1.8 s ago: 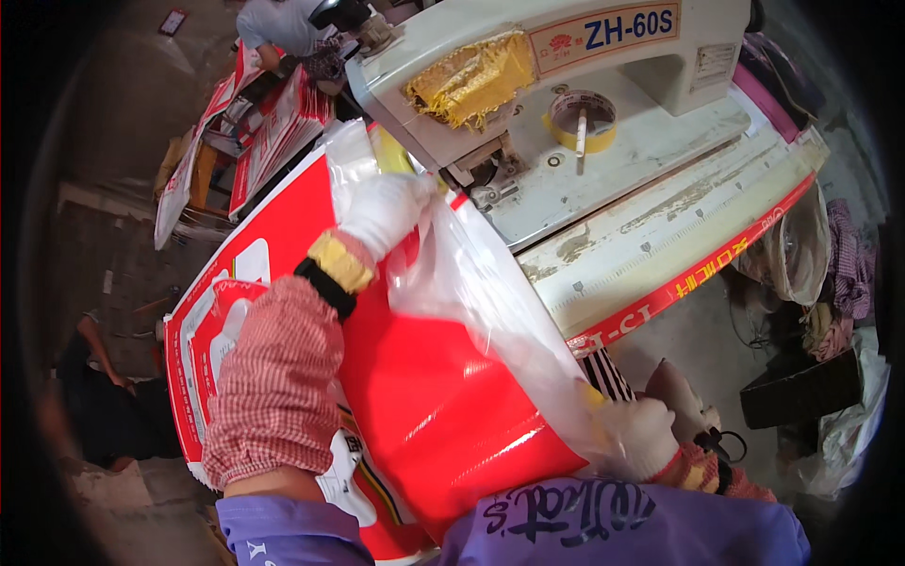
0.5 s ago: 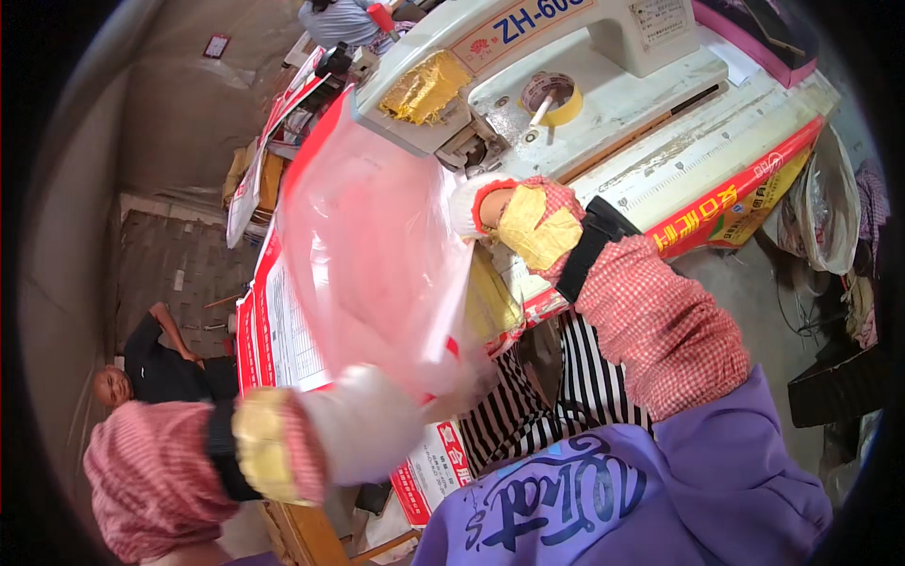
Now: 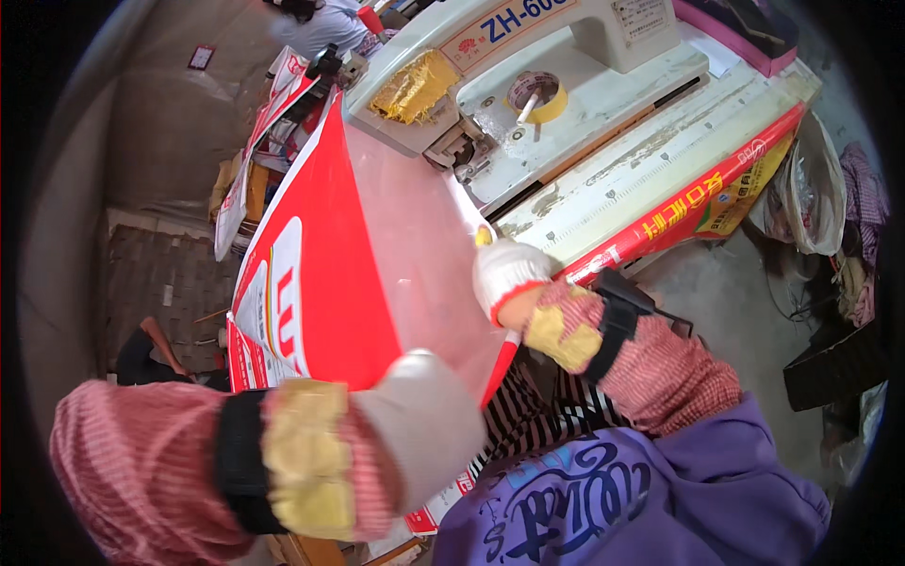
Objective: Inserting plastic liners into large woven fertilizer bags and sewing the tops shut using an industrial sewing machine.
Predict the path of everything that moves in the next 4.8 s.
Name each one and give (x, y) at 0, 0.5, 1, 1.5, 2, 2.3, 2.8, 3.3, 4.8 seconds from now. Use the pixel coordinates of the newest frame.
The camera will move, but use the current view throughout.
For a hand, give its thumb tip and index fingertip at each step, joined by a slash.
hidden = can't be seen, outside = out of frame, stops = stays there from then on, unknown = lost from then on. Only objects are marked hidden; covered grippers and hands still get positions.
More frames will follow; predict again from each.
red and white woven fertilizer bag with liner: (346, 276) (353, 284) (353, 250) (343, 233) (350, 267) (337, 244) (281, 228) (244, 297) (317, 396)
left hand: (416, 457)/(414, 448) (449, 448)/(446, 444) (351, 412)/(334, 391) (476, 357)/(475, 343) (487, 447)/(493, 437) (491, 352)/(493, 348) (400, 187)/(402, 190) (227, 368)/(204, 356) (437, 512)/(442, 512)
right hand: (489, 258)/(493, 252) (420, 282)/(410, 269) (453, 291)/(435, 303) (450, 249)/(451, 240) (464, 244)/(469, 246) (458, 234)/(462, 229) (434, 251)/(430, 214) (334, 325)/(345, 317) (439, 350)/(418, 338)

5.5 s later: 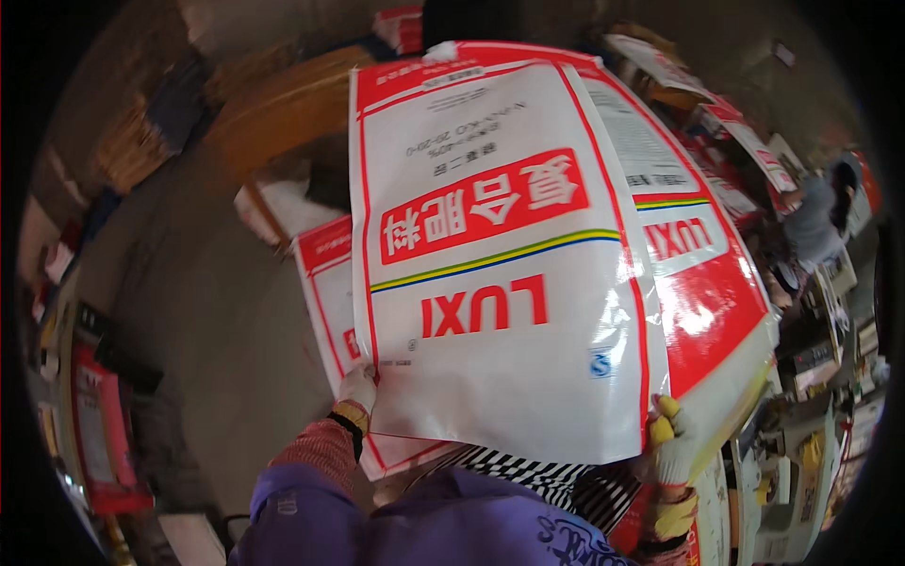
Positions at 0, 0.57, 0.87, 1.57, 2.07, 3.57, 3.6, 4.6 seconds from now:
red and white woven fertilizer bag with liner: (495, 255) (389, 330) (413, 324) (420, 347) (486, 399) stops
red and white woven fertilizer bag with liner: (679, 233) (679, 233) (679, 233) (679, 233) (613, 258) (604, 203) (599, 199) (567, 253)
left hand: (366, 367)/(366, 371) (342, 446)/(341, 453) (337, 437)/(340, 441) (384, 363)/(378, 344) (598, 415)/(603, 402) (627, 360)/(626, 347) (629, 355)/(628, 341) (500, 428)/(506, 430)
right hand: (655, 415)/(660, 395) (551, 368)/(546, 369) (527, 390)/(531, 368) (518, 491)/(517, 459) (641, 473)/(643, 457) (558, 399)/(556, 386) (566, 391)/(567, 377) (678, 348)/(674, 341)

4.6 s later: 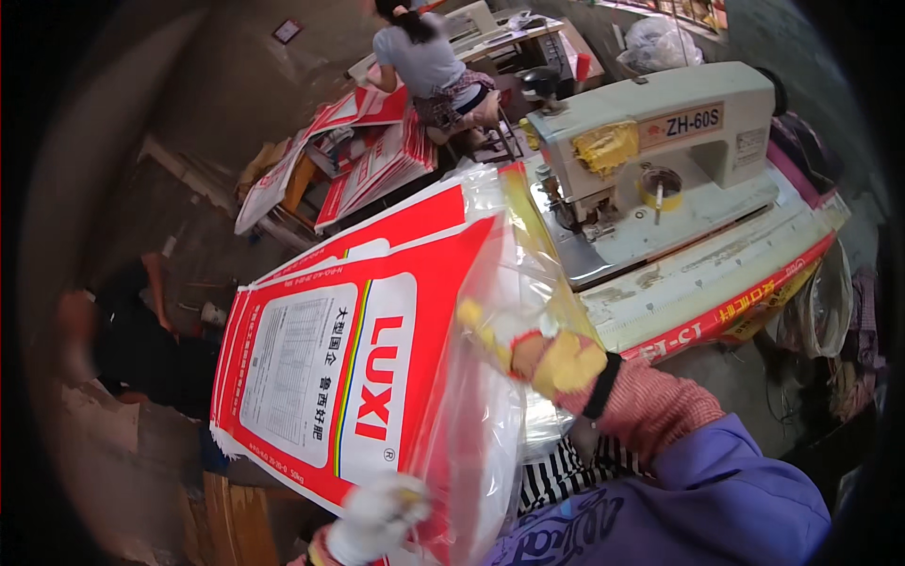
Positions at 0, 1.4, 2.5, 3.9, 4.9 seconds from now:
red and white woven fertilizer bag with liner: (368, 375) (364, 372) (421, 358) (507, 391) (464, 326)
left hand: (419, 504)/(424, 501) (485, 231)/(491, 216) (437, 124)/(429, 121) (551, 221)/(554, 210) (501, 120)/(507, 111)
right hand: (464, 310)/(470, 305) (451, 366)/(450, 349) (582, 348)/(584, 311) (663, 411)/(659, 399) (578, 269)/(578, 270)

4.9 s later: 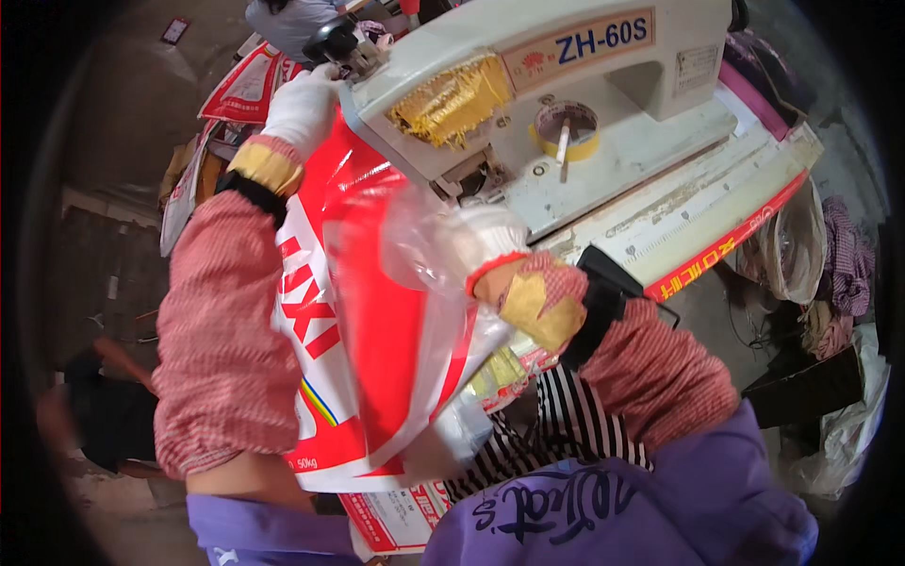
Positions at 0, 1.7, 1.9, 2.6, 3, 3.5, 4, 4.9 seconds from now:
red and white woven fertilizer bag with liner: (368, 311) (303, 322) (362, 340) (313, 274) (330, 306) (332, 325) (333, 332) (344, 296)
left hand: (330, 90)/(336, 77) (484, 516)/(477, 500) (489, 516)/(488, 513) (486, 421)/(479, 408) (343, 498)/(340, 493) (528, 486)/(521, 477) (552, 498)/(546, 481) (538, 470)/(530, 446)
right hand: (455, 243)/(459, 241) (499, 330)/(510, 316) (484, 255)/(495, 234) (452, 259)/(459, 236) (449, 265)/(464, 233) (429, 254)/(444, 230) (426, 268)/(437, 238) (475, 296)/(483, 258)

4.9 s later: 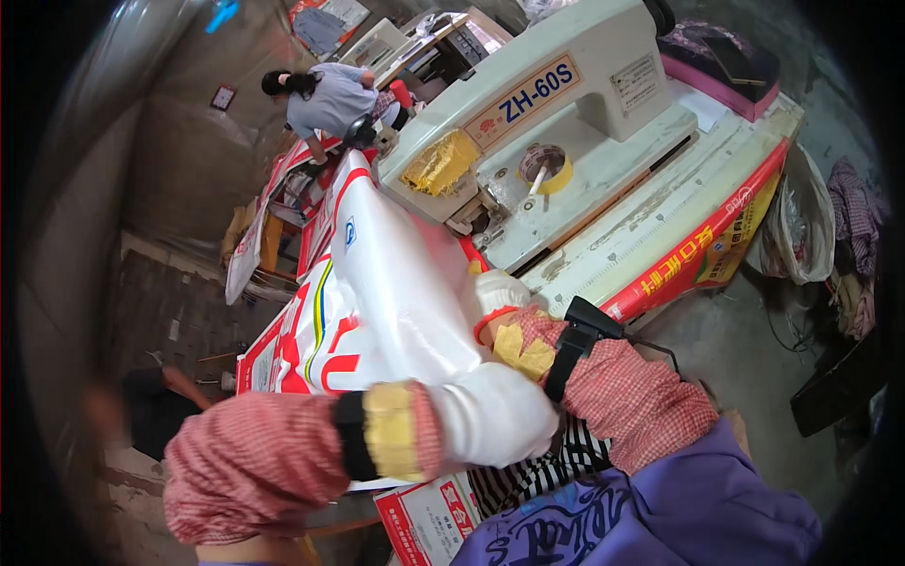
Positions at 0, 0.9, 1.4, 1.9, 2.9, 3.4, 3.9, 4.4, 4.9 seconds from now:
red and white woven fertilizer bag with liner: (375, 311) (322, 348) (315, 367) (319, 364) (264, 330) (230, 397) (252, 414) (242, 465) (255, 516)
left hand: (525, 444)/(520, 426) (456, 337)/(453, 330) (455, 320)/(459, 303) (486, 367)/(491, 354) (413, 332)/(413, 326) (295, 438)/(303, 438) (304, 436)/(319, 437) (370, 499)/(373, 484) (430, 561)/(436, 546)
right hand: (480, 314)/(487, 285) (488, 316)/(497, 293) (511, 340)/(515, 290) (496, 307)/(512, 313) (440, 318)/(429, 278) (338, 376)/(346, 380) (368, 451)/(387, 440) (428, 370)/(419, 362) (434, 366)/(417, 354)

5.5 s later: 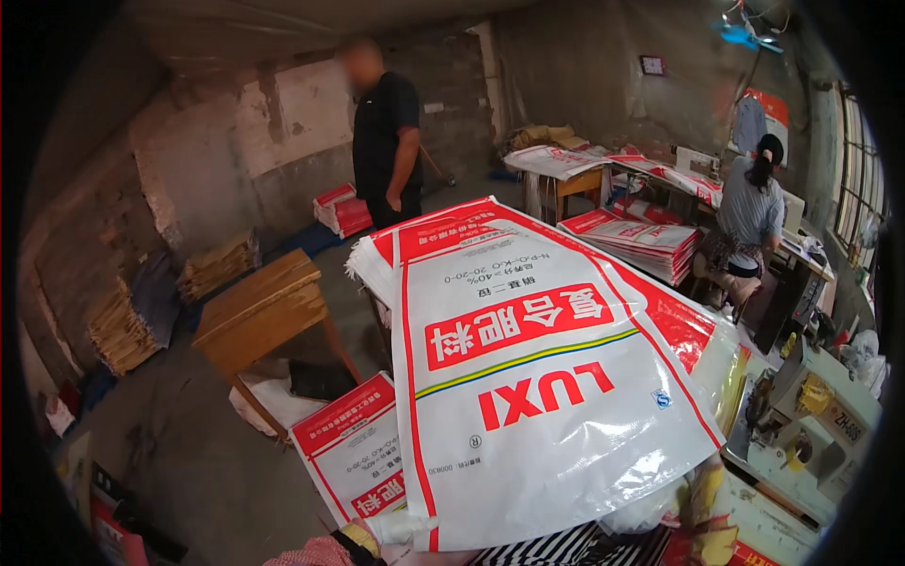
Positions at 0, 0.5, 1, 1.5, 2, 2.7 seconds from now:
red and white woven fertilizer bag with liner: (530, 368) (374, 424) (384, 457) (393, 466) (487, 455) (487, 455)
left hand: (423, 518)/(434, 517) outside outside outside (440, 508)/(438, 493) (615, 464)/(621, 460)
right hand: (698, 458)/(697, 440) (548, 495)/(559, 501) (547, 492)/(546, 491) (539, 484)/(541, 485) (525, 523)/(517, 520) (683, 482)/(676, 476)

